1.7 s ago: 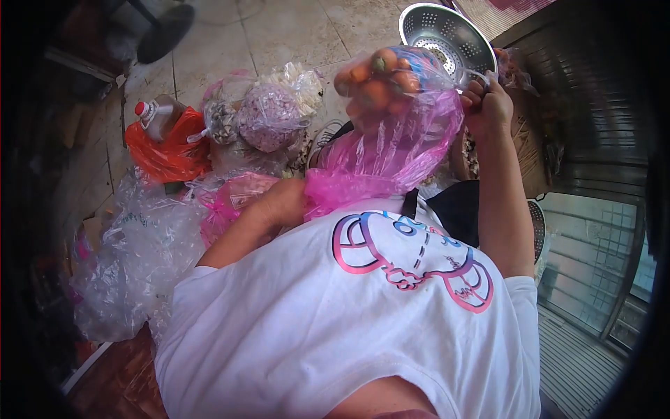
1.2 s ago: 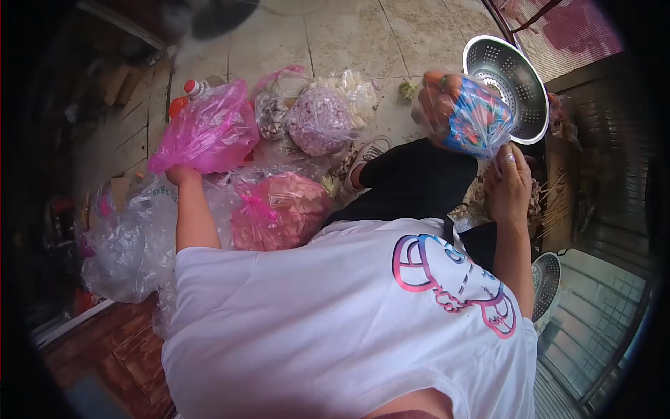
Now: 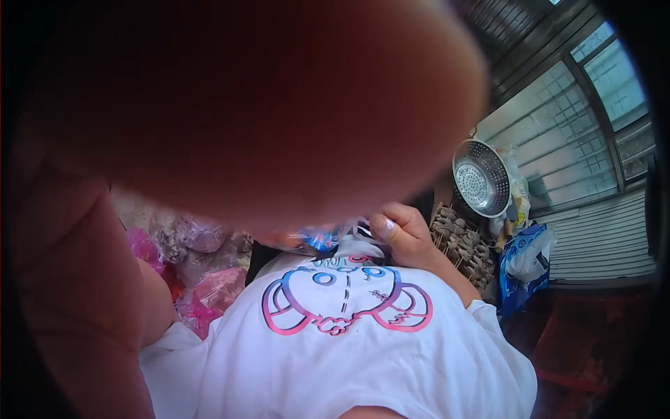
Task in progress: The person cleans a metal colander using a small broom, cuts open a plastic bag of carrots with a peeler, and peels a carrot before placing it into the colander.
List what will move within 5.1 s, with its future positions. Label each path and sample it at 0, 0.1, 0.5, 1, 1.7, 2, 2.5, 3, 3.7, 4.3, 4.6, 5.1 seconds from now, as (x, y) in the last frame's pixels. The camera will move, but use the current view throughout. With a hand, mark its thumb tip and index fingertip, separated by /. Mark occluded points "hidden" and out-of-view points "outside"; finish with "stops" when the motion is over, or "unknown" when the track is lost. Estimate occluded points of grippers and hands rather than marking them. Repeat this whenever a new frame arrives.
plastic bag of carrots: (309, 240) (318, 229) (358, 211) (383, 222) (355, 182) (352, 161) (347, 131) (356, 160) (345, 183) stops
left hand: (303, 322)/outside (362, 291)/outside (467, 276)/(625, 140) (421, 240)/(464, 174) (355, 211)/(360, 208) (350, 179)/(359, 171) (368, 152)/(368, 140) (362, 199)/(376, 180) (268, 115)/(254, 128) (268, 105)/(269, 111) (268, 97)/(267, 99) (268, 97)/(266, 100)
right hand: (375, 217)/(377, 231) (382, 234)/(380, 242) (371, 262)/(374, 263) (381, 259)/(381, 261) (368, 204)/(363, 209) (366, 152)/(365, 167) (377, 126)/(379, 141) (394, 179)/(390, 187) (418, 184)/(415, 182) (498, 235)/(502, 237) (502, 241)/(510, 244) (497, 242)/(504, 246)

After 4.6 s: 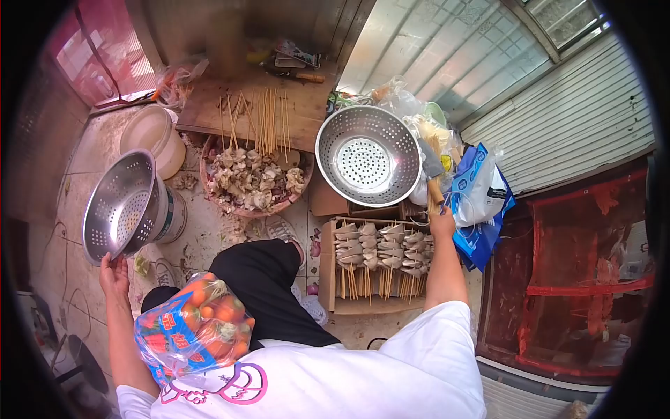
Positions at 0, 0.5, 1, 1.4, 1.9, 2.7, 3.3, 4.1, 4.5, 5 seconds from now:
metal colander: (121, 206) (120, 211) (120, 212) (102, 213) (92, 216) (98, 202) (99, 210) (105, 224) (104, 218) (85, 214)
small straw broom: (434, 189) (435, 186) (444, 181) (447, 161) (94, 187) (160, 218) (134, 186) (110, 174) (137, 184) (150, 221)
left hand: (108, 252)/(110, 251) (107, 256)/(109, 256) (106, 254)/(107, 254) (94, 260)/(91, 258) (61, 270)/(58, 260) (74, 266)/(68, 253) (75, 273)/(69, 260) (81, 287)/(76, 271) (86, 280)/(81, 267) (69, 278)/(63, 265)
right hand: (433, 213)/(445, 207) (429, 213)/(441, 210) (437, 218)/(449, 222) (434, 221)/(439, 220) (162, 181)/(120, 153) (229, 231)/(209, 202) (197, 217)/(184, 183) (169, 210)/(168, 173) (179, 231)/(182, 208) (196, 255)/(196, 226)

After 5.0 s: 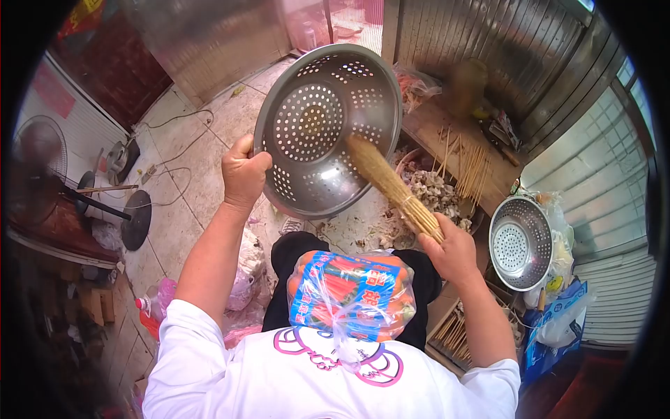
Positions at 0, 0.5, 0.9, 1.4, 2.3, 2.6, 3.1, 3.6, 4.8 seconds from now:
metal colander: (327, 131) (322, 132) (325, 129) (313, 122) (319, 144) stops
small straw broom: (394, 186) (391, 171) (378, 180) (428, 200) (443, 177) (474, 191) (489, 193) (488, 196) (496, 169)
loose bamboo skewers: (471, 171) (471, 171) (471, 171) (471, 171) (471, 171) (477, 172) (485, 178) (476, 175) (476, 175)
left hand: (263, 161)/(268, 146) (269, 156)/(271, 148) (272, 157)/(266, 161) (266, 142)/(263, 142) (298, 186)/(302, 199) (289, 190)/(295, 202) (310, 227)/(305, 228) (309, 236)/(305, 236) (289, 217)/(289, 210)
right hand: (423, 238)/(432, 217) (417, 231)/(424, 217) (410, 240)/(418, 221) (441, 250)/(450, 243) (447, 209)/(454, 212) (474, 224)/(480, 229) (486, 228)/(486, 229) (483, 226)/(484, 227) (482, 226)/(490, 220)

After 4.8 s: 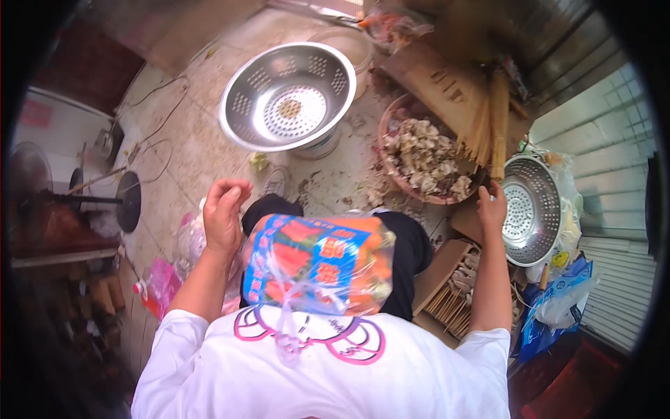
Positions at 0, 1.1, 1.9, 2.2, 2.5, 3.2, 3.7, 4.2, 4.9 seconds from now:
plastic bag of carrots: (317, 264) (326, 251) (345, 179) (348, 172) (347, 176) (335, 230) (345, 233) (352, 239) (350, 248)
metal peeler: hidden hidden hidden hidden hidden (451, 116) (345, 297) (305, 302) (336, 310)
left hand: (237, 190)/(240, 182) (297, 267)/(287, 257) (345, 131)/(325, 134) (351, 120)/(333, 124) (351, 125)/(332, 127) (304, 226)/(297, 223) (278, 257)/(283, 253) (277, 270)/(286, 267) (260, 305)/(273, 307)
right hand: (482, 187)/(492, 181) (428, 129)/(434, 120) (472, 64)/(480, 66) (480, 65)/(483, 67) (484, 63)/(486, 63) (448, 152)/(445, 136) (363, 341)/(353, 323) (317, 343)/(317, 323) (339, 344)/(346, 342)

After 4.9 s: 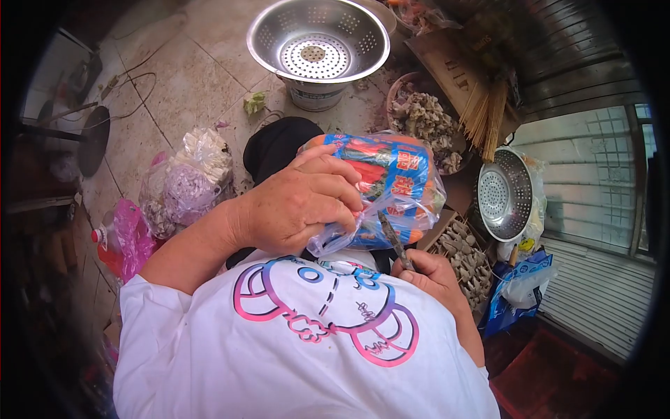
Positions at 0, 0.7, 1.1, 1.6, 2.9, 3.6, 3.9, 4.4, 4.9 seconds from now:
plastic bag of carrots: (379, 189) (377, 188) (383, 189) (399, 192) (383, 192) stops
metal peeler: (394, 239) (384, 248) (386, 247) (417, 253) (402, 262) (397, 260) (395, 258) (393, 253) (395, 253)
left hand: (322, 228)/(347, 227) (351, 230)/(360, 209) (345, 219)/(352, 211) (360, 217)/(372, 205) (364, 227)/(369, 223) (362, 231)/(366, 227) stops
right hand: (401, 274)/(399, 276) (398, 279)/(394, 283) (398, 276)/(390, 285) (420, 287)/(409, 294) (408, 294)/(398, 300) (403, 290)/(394, 298) (402, 288)/(394, 297) (400, 283)/(394, 295) (405, 283)/(399, 279)

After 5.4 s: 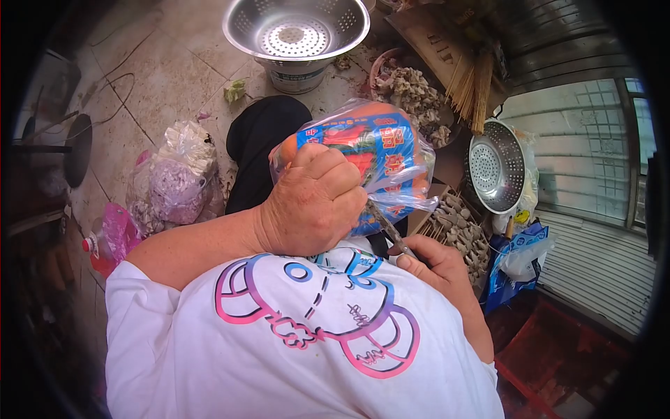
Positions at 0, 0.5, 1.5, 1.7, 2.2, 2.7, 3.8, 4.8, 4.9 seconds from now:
plastic bag of carrots: (364, 159) (369, 161) (368, 162) (368, 163) (368, 165) (372, 167) (382, 166) (374, 172) (373, 171)
metal peeler: (388, 228) (388, 224) (384, 221) (387, 222) (392, 233) hidden (386, 246) (385, 239) (383, 238)
left hand: (350, 213)/(357, 203) (353, 208)/(361, 196) (360, 203)/(379, 186) (360, 203)/(377, 182) (355, 204)/(371, 192) (355, 202)/(369, 188) (379, 232)/(393, 190) (345, 214)/(348, 209) (345, 215)/(346, 210)
right hand: (397, 263)/(394, 252) (389, 257)/(380, 254) (382, 254)/(383, 242) (389, 259)/(383, 249) (399, 257)/(401, 242) (406, 260)/(407, 248) (385, 265)/(375, 258) (396, 268)/(386, 266) (395, 267)/(384, 265)

